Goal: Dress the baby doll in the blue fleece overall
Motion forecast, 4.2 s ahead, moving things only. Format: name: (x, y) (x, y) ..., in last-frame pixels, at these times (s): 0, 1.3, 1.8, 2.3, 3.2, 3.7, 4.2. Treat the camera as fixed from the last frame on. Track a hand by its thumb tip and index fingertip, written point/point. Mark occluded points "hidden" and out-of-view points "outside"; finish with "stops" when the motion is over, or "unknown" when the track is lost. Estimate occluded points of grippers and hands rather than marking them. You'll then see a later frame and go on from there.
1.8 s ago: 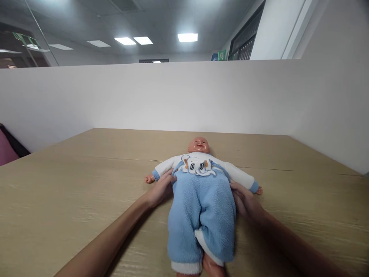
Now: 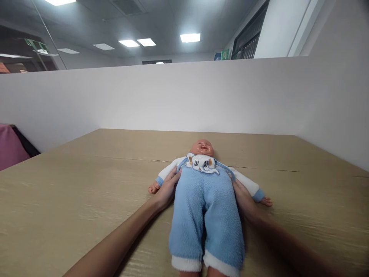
left hand: (185, 171)/(189, 165) (182, 170)/(190, 176) (180, 175)/(174, 178) (179, 168)/(184, 167) (181, 168)/(182, 171) (177, 167)/(178, 165) (177, 170)/(180, 168)
right hand: (228, 177)/(221, 173) (229, 183)/(229, 192) unknown

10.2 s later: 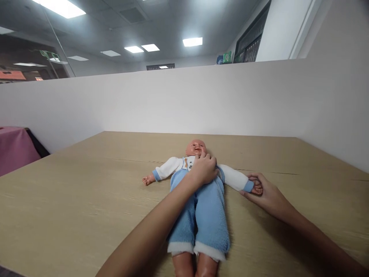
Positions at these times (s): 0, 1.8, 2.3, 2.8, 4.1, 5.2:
left hand: (217, 169)/(215, 165) (212, 163)/(209, 163) (207, 156)/(204, 158) (204, 160)/(204, 158) (172, 172)/(173, 178) (174, 172)/(174, 178)

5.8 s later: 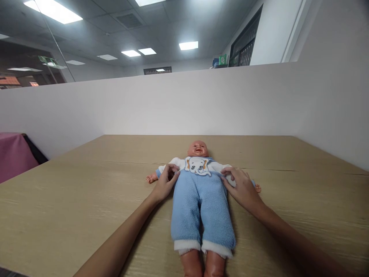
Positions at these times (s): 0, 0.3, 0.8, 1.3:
left hand: (179, 172)/(179, 169) (178, 172)/(179, 170) (216, 175)/(216, 169) (227, 180)/(230, 168)
right hand: (224, 178)/(222, 174) (234, 181)/(233, 171) (243, 188)/(246, 175) (241, 183)/(247, 164)

